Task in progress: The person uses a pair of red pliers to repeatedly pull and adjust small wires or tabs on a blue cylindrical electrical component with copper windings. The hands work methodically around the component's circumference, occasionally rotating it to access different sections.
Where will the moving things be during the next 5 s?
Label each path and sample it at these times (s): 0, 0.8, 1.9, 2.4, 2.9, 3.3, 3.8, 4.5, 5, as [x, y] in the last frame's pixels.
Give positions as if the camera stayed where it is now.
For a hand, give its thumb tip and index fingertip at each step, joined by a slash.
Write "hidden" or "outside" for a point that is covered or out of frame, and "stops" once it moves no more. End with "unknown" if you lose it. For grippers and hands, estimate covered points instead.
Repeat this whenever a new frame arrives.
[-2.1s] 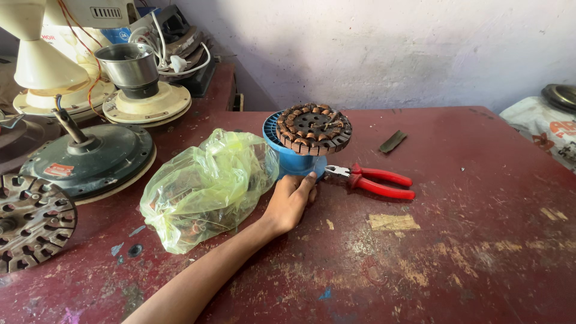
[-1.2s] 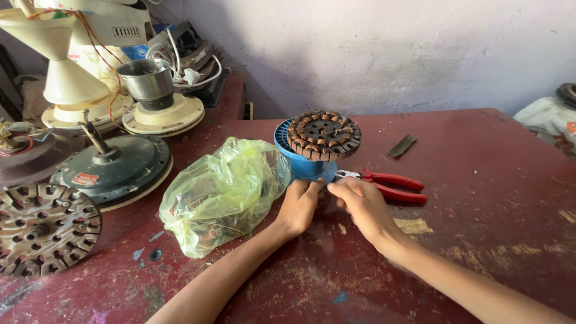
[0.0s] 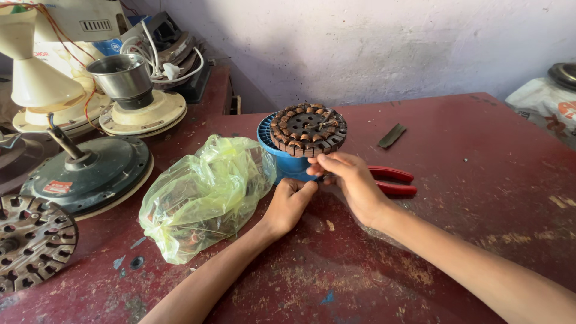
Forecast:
thin copper wire: [317, 176] [318, 178] [312, 178] [294, 179] hidden hidden hidden hidden hidden
left hand: [313, 184]/[304, 206] [310, 172]/[314, 191] [315, 173]/[319, 198] [285, 147]/[304, 172] [309, 166]/[304, 178] [308, 167]/[311, 166] [302, 164]/[300, 177] [323, 198]/[316, 207] [316, 200]/[318, 208]
right hand: [324, 159]/[313, 165] [330, 161]/[323, 165] [314, 160]/[302, 160] [302, 184]/[297, 179] [310, 191]/[307, 191] [308, 190]/[306, 189] [322, 185]/[323, 164] [308, 177]/[300, 171] [317, 179]/[309, 184]

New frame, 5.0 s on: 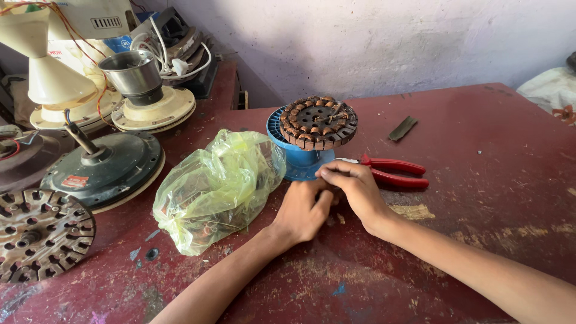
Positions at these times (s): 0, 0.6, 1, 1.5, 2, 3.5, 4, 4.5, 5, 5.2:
thin copper wire: hidden [320, 188] [317, 193] [322, 189] [311, 190] [315, 187] [334, 182] [341, 181] [330, 183] [334, 186]
left hand: [325, 194]/[327, 202] [317, 167]/[313, 180] [313, 162]/[311, 196] [314, 161]/[317, 197] [301, 158]/[316, 189] [311, 161]/[319, 188] [329, 191]/[331, 204] [337, 194]/[324, 212] [333, 189]/[329, 207] [330, 190]/[329, 203]
right hand: [326, 173]/[318, 178] [320, 185]/[316, 182] [316, 196]/[312, 191] [313, 200]/[321, 182] [310, 208]/[311, 172] [314, 206]/[324, 189] [344, 149]/[323, 161] [345, 147]/[336, 155] [320, 167]/[307, 162] [311, 168]/[302, 163]

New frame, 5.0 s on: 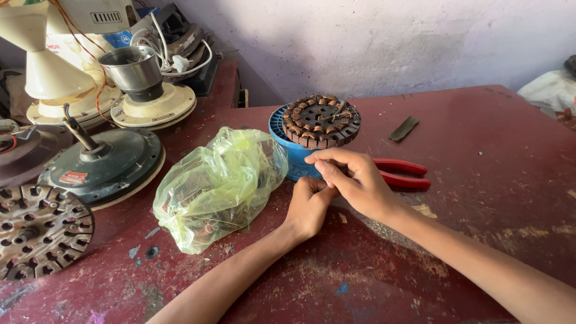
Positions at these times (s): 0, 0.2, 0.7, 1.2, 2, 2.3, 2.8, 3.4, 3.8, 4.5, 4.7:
thin copper wire: [330, 183] [335, 185] [346, 192] [340, 196] [335, 200] [345, 198] hidden hidden hidden hidden hidden
left hand: [334, 188]/[329, 207] [330, 189]/[329, 203] [344, 226]/[332, 228] [343, 224]/[333, 229] [344, 222]/[332, 228] [345, 222]/[334, 226] [347, 226]/[344, 214] [344, 227]/[337, 219] [345, 227]/[339, 220] [343, 228]/[334, 225] [342, 228]/[335, 228]
right hand: [321, 166]/[308, 161] [313, 167]/[303, 162] [357, 146]/[352, 160] [352, 131]/[338, 146] [336, 138]/[336, 157] [357, 130]/[358, 144] [301, 177]/[303, 193] [320, 172]/[331, 188] [319, 178]/[316, 176] [317, 174]/[316, 186] [328, 178]/[336, 189]

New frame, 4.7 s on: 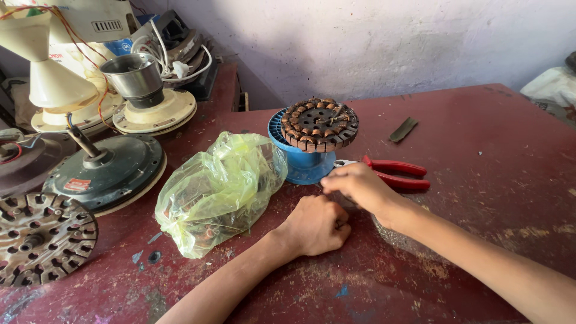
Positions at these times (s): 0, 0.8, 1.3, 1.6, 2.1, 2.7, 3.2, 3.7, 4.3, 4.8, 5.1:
thin copper wire: hidden [362, 195] [367, 192] [369, 190] [374, 188] hidden hidden hidden [333, 170] [315, 191] [321, 186]
left hand: [343, 230]/[336, 229] [346, 228]/[336, 230] [343, 228]/[333, 233] [347, 225]/[358, 214] [348, 227]/[340, 227] [336, 205]/[334, 214] [319, 167]/[336, 200] [330, 174]/[324, 193] [336, 177]/[334, 200] [306, 161]/[314, 182] [314, 168]/[322, 174]
right hand: [328, 180]/[337, 191] [378, 125]/[368, 141] [340, 188]/[331, 172] [319, 221]/[313, 218] [376, 133]/[377, 131] [329, 186]/[330, 200] [320, 218]/[322, 219] [319, 204]/[324, 204] [350, 157]/[344, 164] [330, 212]/[327, 218] [326, 228]/[329, 227]

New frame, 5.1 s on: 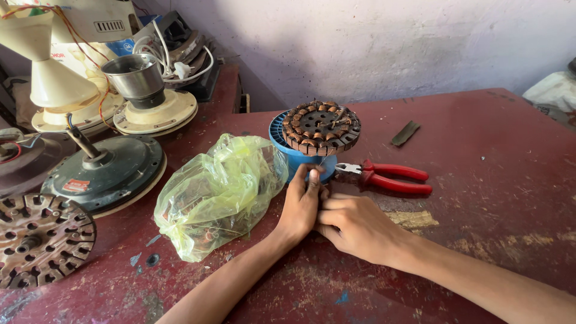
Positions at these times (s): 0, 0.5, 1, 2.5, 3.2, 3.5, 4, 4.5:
thin copper wire: [321, 189] [328, 203] [320, 192] [320, 190] hidden hidden hidden hidden
left hand: [315, 171]/[323, 177] [324, 177]/[329, 207] [319, 172]/[326, 182] [318, 174]/[331, 184] [302, 169]/[319, 186] [321, 171]/[323, 201] [308, 165]/[317, 165] [313, 168]/[334, 191]
right hand: [326, 232]/[329, 231] [330, 209]/[334, 204] [324, 208]/[328, 196] [323, 208]/[328, 192] [317, 220]/[314, 197] [335, 206]/[333, 203] [332, 211]/[320, 190] [326, 196]/[323, 194]

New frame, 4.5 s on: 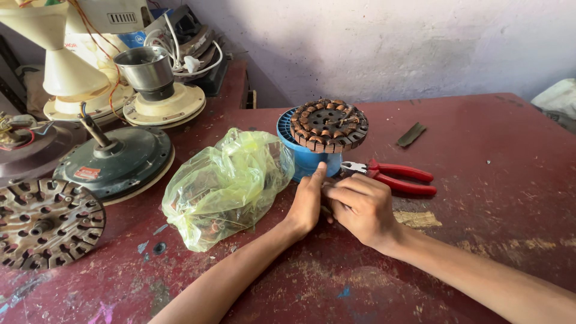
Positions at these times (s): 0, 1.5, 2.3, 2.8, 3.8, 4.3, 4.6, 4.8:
thin copper wire: hidden hidden [328, 192] [345, 185] hidden hidden [336, 196] [337, 194]
left hand: [318, 166]/[337, 190] [310, 165]/[330, 179] [320, 165]/[330, 200] [350, 196]/[330, 217] [339, 180]/[346, 188] [345, 195]/[349, 193] [345, 203]/[339, 215] [342, 200]/[345, 193]
right hand: [330, 194]/[327, 192] [326, 204]/[321, 205] [331, 207]/[329, 200] [352, 170]/[335, 173] [321, 174]/[313, 156] [326, 177]/[323, 181] [335, 172]/[327, 176] [324, 177]/[319, 180]

